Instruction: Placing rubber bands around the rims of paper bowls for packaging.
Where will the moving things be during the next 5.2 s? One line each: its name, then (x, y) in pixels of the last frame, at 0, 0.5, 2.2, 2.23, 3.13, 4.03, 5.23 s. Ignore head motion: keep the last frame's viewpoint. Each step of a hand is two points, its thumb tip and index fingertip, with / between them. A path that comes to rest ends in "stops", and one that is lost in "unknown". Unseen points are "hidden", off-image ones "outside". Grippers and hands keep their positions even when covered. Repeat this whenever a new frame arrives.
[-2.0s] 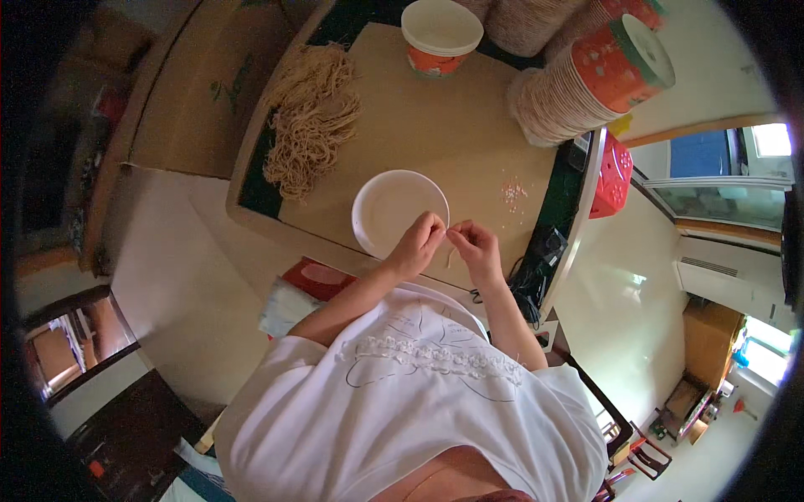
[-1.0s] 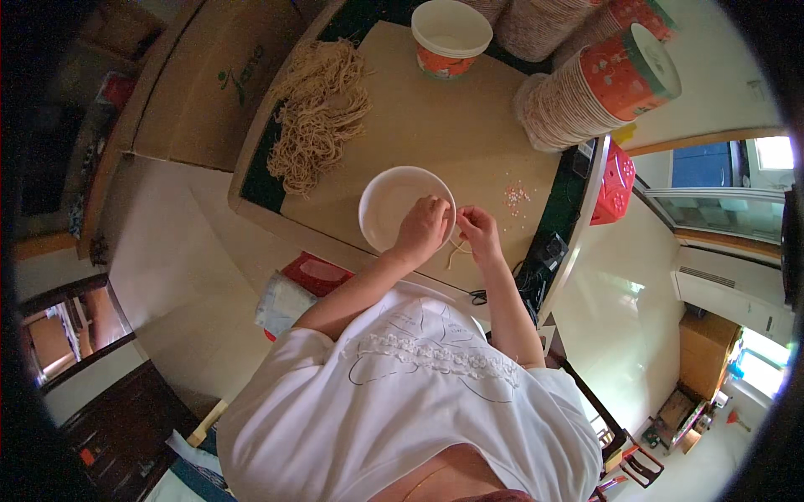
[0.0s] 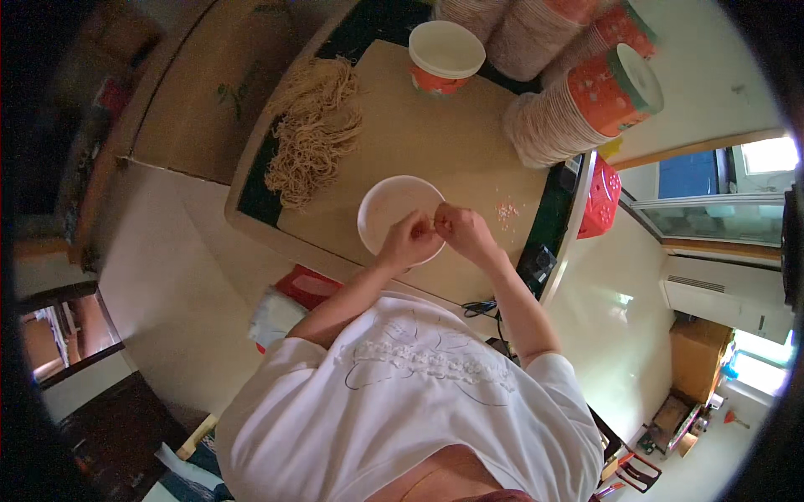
white and orange paper bowl: (403, 221) (414, 200) (402, 208) (402, 208) (402, 212) (399, 220) (394, 224)
left hand: (436, 232)/(429, 227) (436, 239)/(437, 234) (425, 222)/(428, 222) (426, 224)/(428, 223) (416, 218)/(414, 217) (421, 219)/(419, 217) (421, 207)/(416, 210)

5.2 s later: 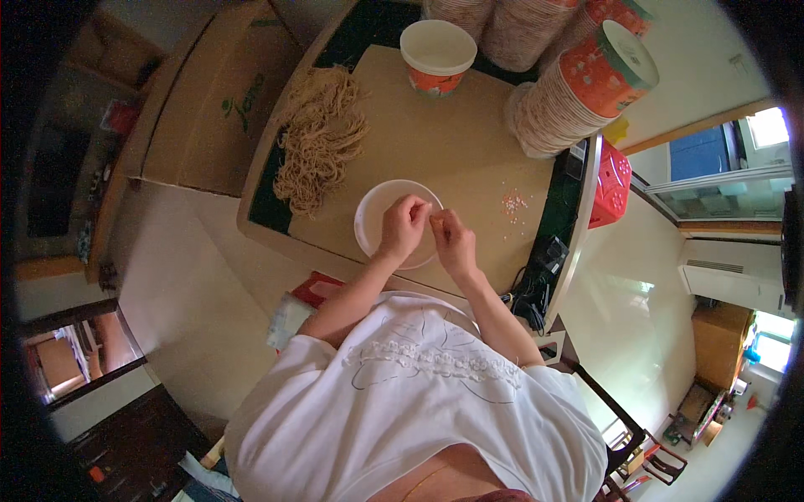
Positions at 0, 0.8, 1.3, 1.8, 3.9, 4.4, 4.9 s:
white and orange paper bowl: (400, 223) (403, 226) (398, 224) (438, 220) (432, 237) (433, 239) (423, 235)
piece of tan string: (431, 212) (432, 234) (419, 232) (375, 225) (461, 224) (459, 225) (464, 217)
left hand: (425, 205)/(420, 208) (418, 234)/(414, 235) (401, 222)/(397, 220) (338, 195)/(335, 195) (459, 228)/(454, 233) (451, 220)/(450, 214) (444, 208)/(445, 202)
right hand: (436, 221)/(435, 220) (446, 243)/(448, 239) (444, 249)/(438, 242) (424, 266)/(424, 261) (469, 230)/(466, 230) (468, 226)/(467, 225) (472, 215)/(467, 214)

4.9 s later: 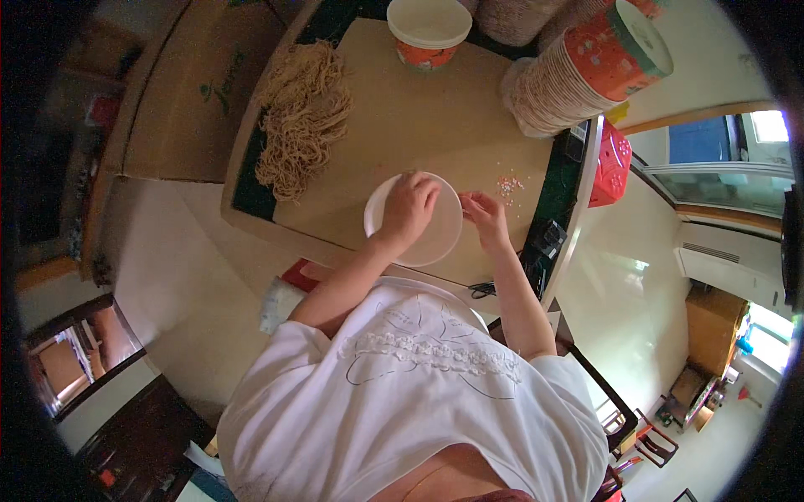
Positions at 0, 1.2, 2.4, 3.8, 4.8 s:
white and orange paper bowl: (413, 220) (379, 203) (408, 201) (414, 216) (413, 215)
piece of tan string: (457, 201) (413, 203) (383, 199) (383, 228) (379, 229)
left hand: (435, 192)/(437, 186) (406, 227)/(409, 198) (422, 203)/(421, 203) (452, 233)/(450, 235) (446, 246)/(442, 250)
right hand: (466, 198)/(460, 196) (420, 204)/(424, 199) (425, 253)/(424, 245) (455, 248)/(463, 227) (455, 251)/(453, 251)

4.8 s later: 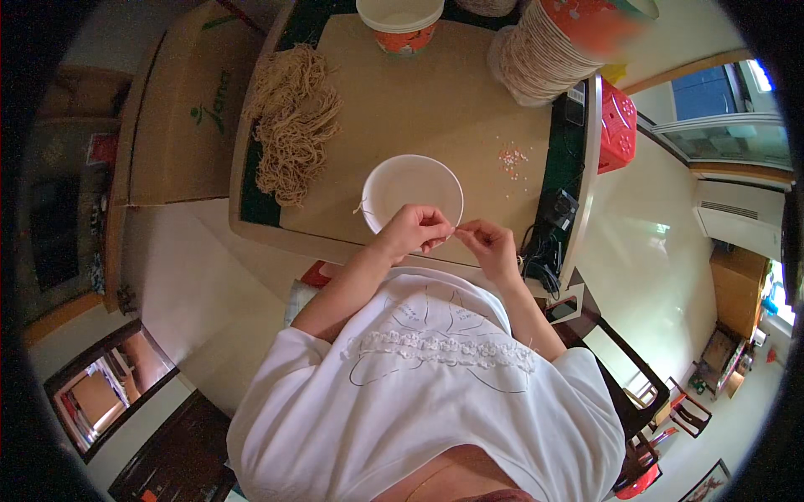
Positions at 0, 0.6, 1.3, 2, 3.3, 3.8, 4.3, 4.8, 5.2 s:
piece of tan string: (379, 221) (379, 221) (378, 222) (380, 222) (396, 219) (395, 225) (393, 224) (391, 220) (446, 202)
left hand: (450, 230)/(447, 234) (450, 220)/(450, 237) (450, 217)/(450, 235) (453, 228)/(449, 233) (455, 212)/(454, 209) (453, 210)/(450, 201) (449, 206)/(446, 205) (443, 199)/(436, 196) (447, 223)/(454, 212)
right hand: (461, 234)/(459, 233) (464, 231)/(463, 233) (463, 233)/(462, 231) (461, 230)/(460, 230) (470, 211)/(467, 211) (470, 210)/(465, 210) (474, 215)/(471, 217) (452, 199)/(453, 192) (459, 188)/(457, 189)

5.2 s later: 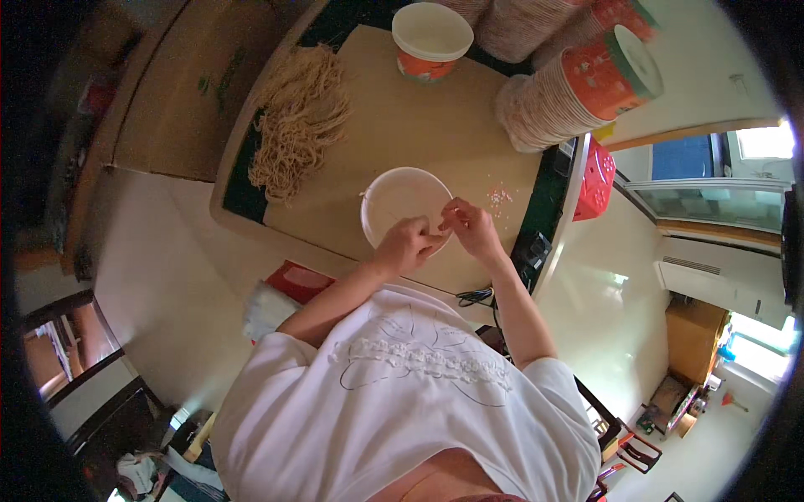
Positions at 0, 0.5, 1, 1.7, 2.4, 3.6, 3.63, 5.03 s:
piece of tan string: (436, 227) (433, 227) (381, 213) (381, 208) (378, 212) (388, 200) stops
left hand: (434, 248)/(442, 238) (437, 234)/(433, 239) (430, 228)/(431, 235) (428, 235)/(431, 235) (428, 234)/(430, 241) (425, 228)/(422, 232) (425, 228)/(422, 231) (426, 219)/(423, 220)
right hand: (450, 217)/(448, 217) (440, 227)/(440, 226) (438, 238)/(440, 235) (444, 239)/(443, 231) (438, 242)/(439, 237) stops

